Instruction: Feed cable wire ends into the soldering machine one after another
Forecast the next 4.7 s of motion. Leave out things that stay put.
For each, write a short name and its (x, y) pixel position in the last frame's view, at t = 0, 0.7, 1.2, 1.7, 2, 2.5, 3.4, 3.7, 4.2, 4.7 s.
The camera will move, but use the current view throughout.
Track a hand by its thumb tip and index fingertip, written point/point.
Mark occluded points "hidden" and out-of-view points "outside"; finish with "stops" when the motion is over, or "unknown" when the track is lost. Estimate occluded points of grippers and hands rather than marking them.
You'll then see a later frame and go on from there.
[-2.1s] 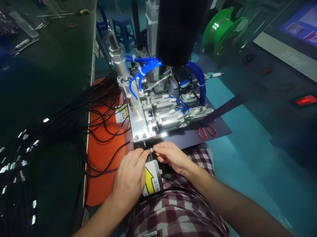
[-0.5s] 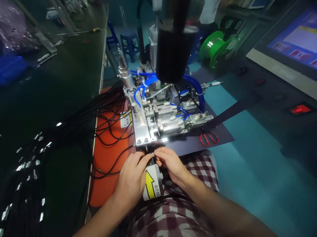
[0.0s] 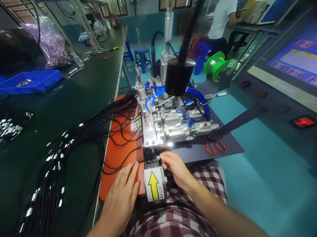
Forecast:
black cable: (114, 169) (122, 151) stops
black cable: hidden hidden (94, 178) (99, 168) (122, 165) (109, 178) (113, 177) stops
left hand: (135, 182)/(138, 163) (135, 163)/(137, 150) (88, 181)/(93, 184) (97, 165)/(103, 160) (121, 161)/(123, 157) (143, 181)/(145, 184) (159, 165)/(165, 157) (159, 165)/(163, 158) (159, 164)/(159, 172) (162, 167)/(160, 170)
right hand: (160, 153)/(163, 159) (169, 157)/(170, 163) (179, 161)/(182, 170) (161, 176)/(159, 174) (143, 195)/(136, 181) (154, 171)/(156, 170) (167, 157)/(167, 162) (162, 162)/(162, 168) (162, 170)/(164, 178) (166, 165)/(166, 170)

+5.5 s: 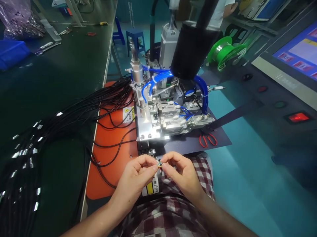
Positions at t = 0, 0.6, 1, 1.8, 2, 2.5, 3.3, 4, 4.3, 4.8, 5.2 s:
black cable: (105, 180) (105, 181) (105, 181) (104, 181) (105, 182) (101, 181) (101, 174) (102, 174) (101, 174) (100, 173) (98, 173)
left hand: (159, 164)/(158, 170) (160, 166)/(158, 169) (160, 167)/(159, 169) (160, 165)/(158, 171) (161, 165)/(159, 171) (147, 159)/(151, 159) (142, 157)/(152, 151) (144, 158)/(151, 151) (144, 159)/(151, 151) (142, 158)/(150, 152) (142, 160)/(149, 154)
right hand: (162, 165)/(162, 165) (160, 167)/(162, 168) (161, 166)/(163, 168) (161, 167)/(160, 166) (160, 164)/(162, 168) (160, 151)/(164, 157) (156, 147)/(159, 153) (157, 148)/(160, 154) (158, 148)/(159, 154) (156, 148)/(159, 155) (153, 148)/(155, 150)

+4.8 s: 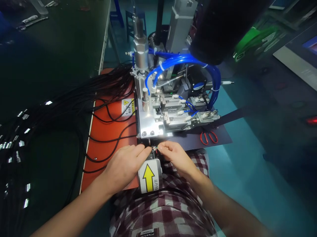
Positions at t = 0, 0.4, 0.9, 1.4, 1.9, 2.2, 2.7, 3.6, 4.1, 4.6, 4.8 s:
black cable: (95, 171) (90, 171) (90, 171) (90, 171) (91, 170) (92, 170) (92, 170) (94, 175) (93, 180) (109, 162) (109, 162)
left hand: (142, 155)/(150, 149) (141, 157)/(150, 151) (141, 155)/(148, 152) (141, 155)/(149, 152) (142, 156)/(149, 151) (141, 155)/(149, 151) (140, 155)/(149, 151) (145, 157)/(153, 151) (135, 165)/(145, 153) (114, 177)/(118, 157) (113, 178)/(117, 159)
right hand: (157, 145)/(160, 152) (154, 145)/(156, 147) (156, 145)/(159, 151) (158, 151)/(158, 155) (160, 149)/(161, 153) (160, 149)/(159, 154) (157, 144)/(159, 150) (156, 144)/(158, 151) (155, 146)/(157, 153) (155, 146)/(157, 152) (163, 143)/(159, 150)

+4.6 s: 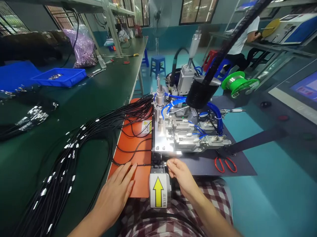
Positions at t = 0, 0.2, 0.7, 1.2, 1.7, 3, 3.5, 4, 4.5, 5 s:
black cable: (133, 165) (133, 164) (136, 149) stops
black cable: hidden hidden hidden (115, 176) (148, 168) (126, 177) (125, 178) stops
left hand: (132, 181)/(137, 164) (131, 182)/(136, 166) (130, 166)/(136, 155) (110, 168)/(119, 167) (136, 171)/(142, 170) (173, 173)/(177, 178) (172, 176)/(176, 181) (171, 171)/(172, 177) (170, 170)/(169, 180) (171, 171)/(173, 169)
right hand: (167, 159)/(169, 167) (174, 158)/(171, 166) (180, 169)/(180, 176) (184, 168)/(184, 177) (175, 185)/(177, 174) (178, 171)/(173, 167) (181, 161)/(180, 169) (177, 163)/(178, 168) (175, 166)/(176, 169) (173, 171)/(173, 176)

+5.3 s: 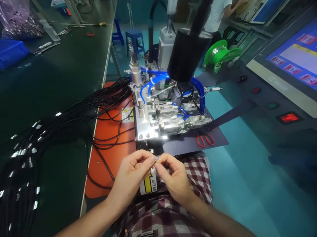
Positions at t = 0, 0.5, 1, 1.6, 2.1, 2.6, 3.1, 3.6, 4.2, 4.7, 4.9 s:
left hand: (156, 157)/(157, 163) (159, 159)/(157, 162) (159, 159)/(156, 164) (161, 163)/(158, 165) (160, 161)/(157, 166) (160, 159)/(156, 164) (159, 160)/(156, 163) (160, 161)/(158, 161) (163, 160)/(157, 163) (162, 161)/(157, 163) (159, 160)/(156, 163)
right hand: (156, 163)/(157, 168) (162, 159)/(160, 162) (159, 161)/(160, 164) (162, 161)/(162, 165) (162, 158)/(164, 163) (159, 162)/(161, 165) (159, 162)/(161, 165) (162, 160)/(163, 163) (162, 161)/(163, 164) (164, 164)/(161, 164) (165, 167)/(160, 166)

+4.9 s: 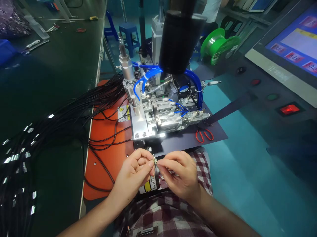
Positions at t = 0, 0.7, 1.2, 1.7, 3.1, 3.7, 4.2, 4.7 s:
right hand: (163, 166)/(157, 165) (158, 160)/(159, 163) (157, 160)/(158, 161) (157, 159)/(157, 162) (156, 159)/(158, 164) (160, 158)/(160, 164) (158, 160)/(159, 164) (157, 163)/(159, 166)

